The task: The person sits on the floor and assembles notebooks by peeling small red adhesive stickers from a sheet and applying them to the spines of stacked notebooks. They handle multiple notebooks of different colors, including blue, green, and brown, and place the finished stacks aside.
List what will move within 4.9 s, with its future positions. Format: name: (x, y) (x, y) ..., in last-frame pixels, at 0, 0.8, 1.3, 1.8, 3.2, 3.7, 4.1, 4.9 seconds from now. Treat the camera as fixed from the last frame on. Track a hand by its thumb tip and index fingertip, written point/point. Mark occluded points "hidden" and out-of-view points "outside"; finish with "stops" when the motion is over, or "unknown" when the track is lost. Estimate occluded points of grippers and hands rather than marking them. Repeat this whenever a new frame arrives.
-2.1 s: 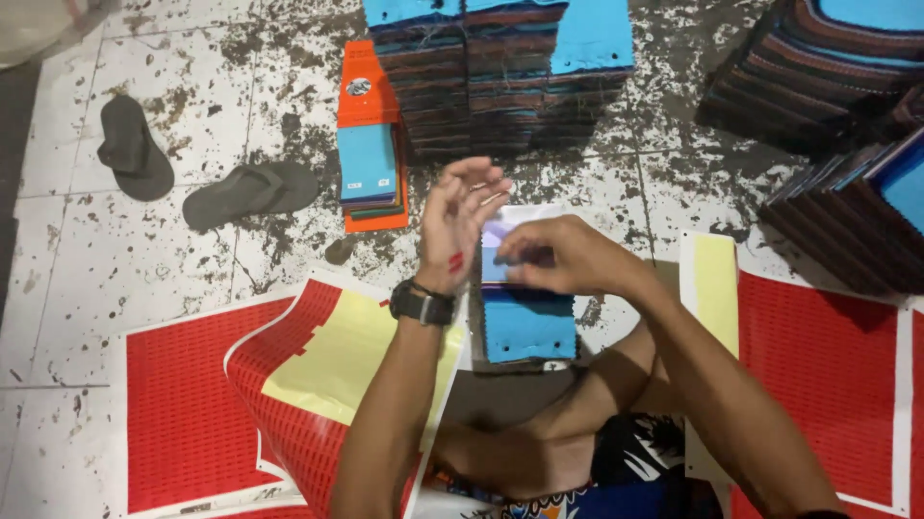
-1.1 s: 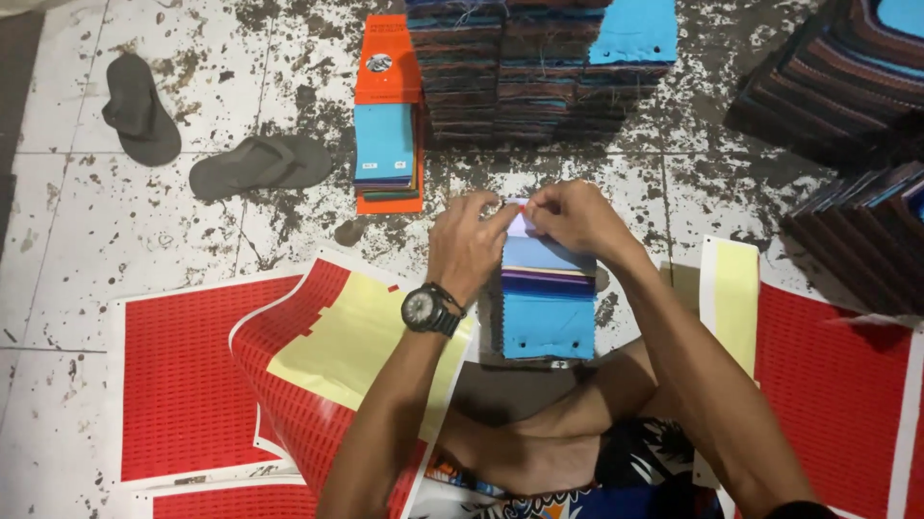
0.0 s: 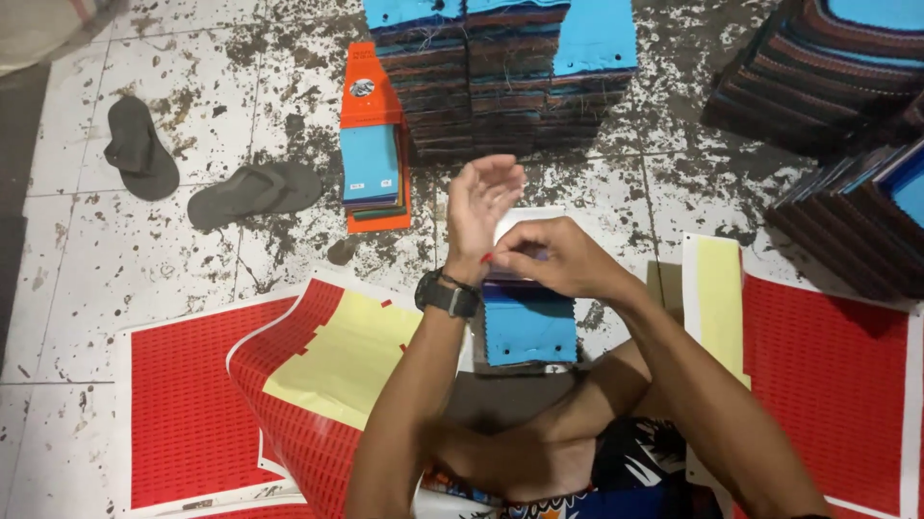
red sticker sheet with yellow backing: (806, 372) (806, 372) (806, 372) (806, 372) (818, 388) (783, 385) (786, 379) (798, 386)
small red sticker: (487, 258) (496, 217) hidden hidden hidden hidden hidden hidden
left hand: (466, 164)/(507, 153) (473, 241)/(493, 223) (452, 221)/(473, 210) (482, 257)/(498, 251) (572, 287)/(582, 276) (726, 404)/(750, 372) (723, 412)/(737, 376) (751, 394)/(737, 396)
right hand: (496, 262)/(493, 261) (528, 221)/(523, 198) (523, 247)/(525, 240) (530, 312)/(502, 269) (715, 344)/(723, 313) (699, 426)/(720, 406) (712, 400)/(727, 391) (721, 397)/(743, 387)

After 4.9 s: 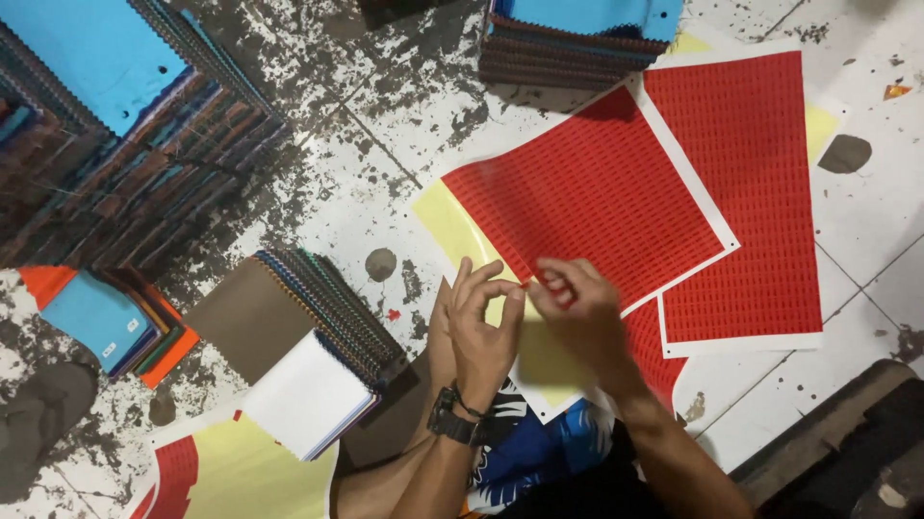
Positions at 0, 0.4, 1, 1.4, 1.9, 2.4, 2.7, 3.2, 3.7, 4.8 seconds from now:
small red sticker: hidden hidden hidden (467, 259) (468, 251) (465, 250) (407, 242) (402, 245) (397, 247) (375, 226)
small red sticker: hidden hidden hidden (521, 275) (510, 278) (508, 284) (460, 266) hidden hidden (362, 234)
left hand: (523, 289)/(522, 292) (526, 314)/(499, 265) (515, 305)/(486, 256) (505, 302)/(455, 258) (500, 292)/(456, 255) (507, 297)/(457, 249) (477, 306)/(412, 253) (500, 291)/(451, 245) (471, 282)/(415, 248) (371, 273)/(366, 236)
right hand: (529, 287)/(540, 264) (524, 283)/(529, 272) (510, 278)/(526, 260) (523, 298)/(530, 279) (518, 274)/(509, 266) (515, 281)/(515, 284) (538, 282)/(518, 289) (505, 275)/(524, 252) (511, 272)/(519, 268) (489, 326)/(495, 316)

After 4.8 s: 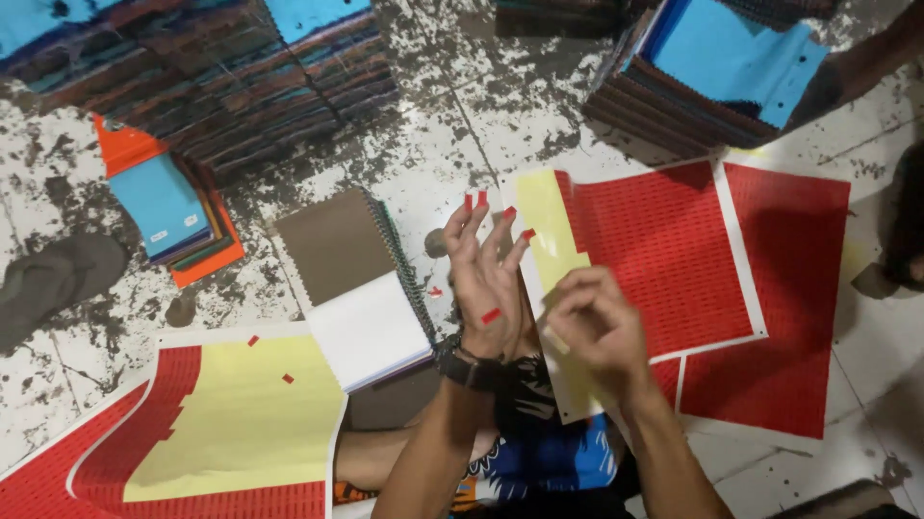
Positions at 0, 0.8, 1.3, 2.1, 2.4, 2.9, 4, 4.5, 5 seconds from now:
small red sticker: (482, 198) (322, 238) hidden hidden (252, 225) (287, 235) (293, 216) hidden hidden
small red sticker: (468, 200) hidden hidden hidden hidden hidden hidden hidden (276, 234)
small red sticker: (528, 234) (373, 280) (288, 223) (295, 218) hidden hidden hidden hidden hidden
small red sticker: (491, 316) (354, 381) hidden hidden hidden (302, 308) hidden hidden (287, 300)
left hand: (469, 236)/(465, 205) (316, 287)/(364, 283) (266, 267)/(262, 248) (288, 258)/(285, 228) (273, 258)/(239, 213) (281, 255)/(254, 208) (287, 254)/(292, 230) (246, 257)/(229, 218) (266, 251)/(240, 207)
right hand: (549, 320)/(557, 313) (387, 283)/(382, 285) (302, 227)/(301, 226) (320, 211)/(318, 208) (306, 224)/(320, 225) (304, 240)/(306, 239) (305, 222)/(312, 221) (305, 209)/(318, 214) (294, 241)/(289, 238)

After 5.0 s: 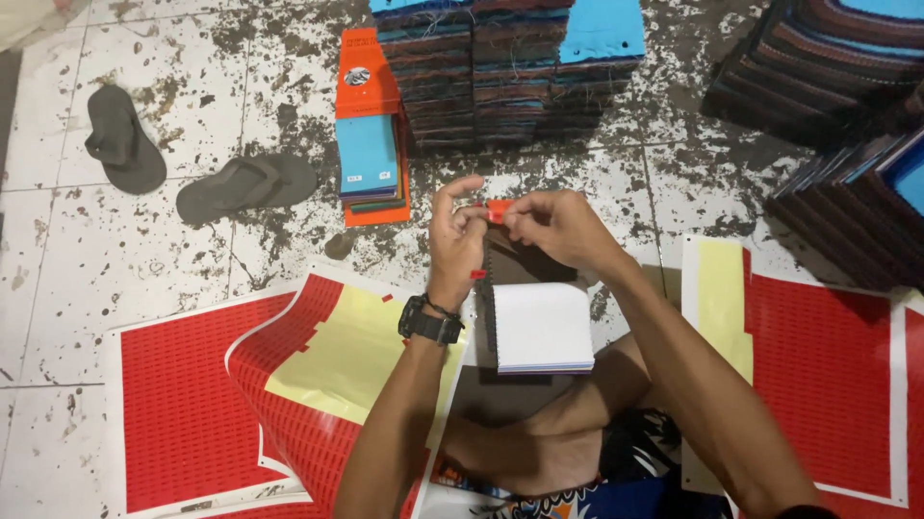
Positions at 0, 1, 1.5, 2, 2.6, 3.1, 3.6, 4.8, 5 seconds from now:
small red sticker: hidden hidden (478, 211) (494, 221) (504, 210) (506, 209) hidden hidden hidden
small red sticker: (478, 274) (469, 269) (464, 266) (473, 267) hidden hidden (462, 259) (506, 208) (510, 208)
left hand: (478, 226)/(480, 181) (478, 232)/(496, 219) (458, 218)/(452, 176) (471, 218)/(469, 181) (468, 229)/(491, 216) (478, 236)/(497, 217) (466, 190)/(481, 170) (483, 228)/(500, 215) (479, 231)/(499, 216)
right hand: (510, 226)/(503, 222) (519, 213)/(519, 195) (522, 232)/(527, 235) (511, 225)/(502, 223) (518, 217)/(517, 217) (519, 213)/(521, 203) (517, 259)/(517, 247) (509, 219)/(511, 222) (532, 213)/(523, 193)

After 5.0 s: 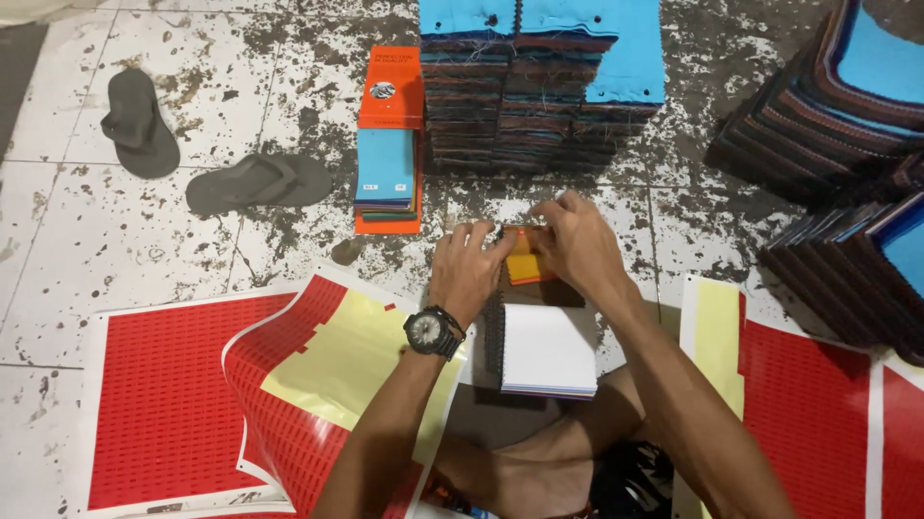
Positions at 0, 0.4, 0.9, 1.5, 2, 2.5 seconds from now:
small red sticker: hidden hidden (521, 258) (514, 230) stops
left hand: (490, 250)/(510, 238) (480, 219)/(488, 205) (511, 178)/(540, 174) (494, 248)/(508, 239) (497, 252)/(511, 240) (469, 241)/(487, 234)
right hand: (541, 238)/(534, 218) (534, 239)/(540, 246) (525, 266)/(520, 259) (523, 242)/(523, 243) (534, 239)/(536, 215) (538, 236)/(545, 240)

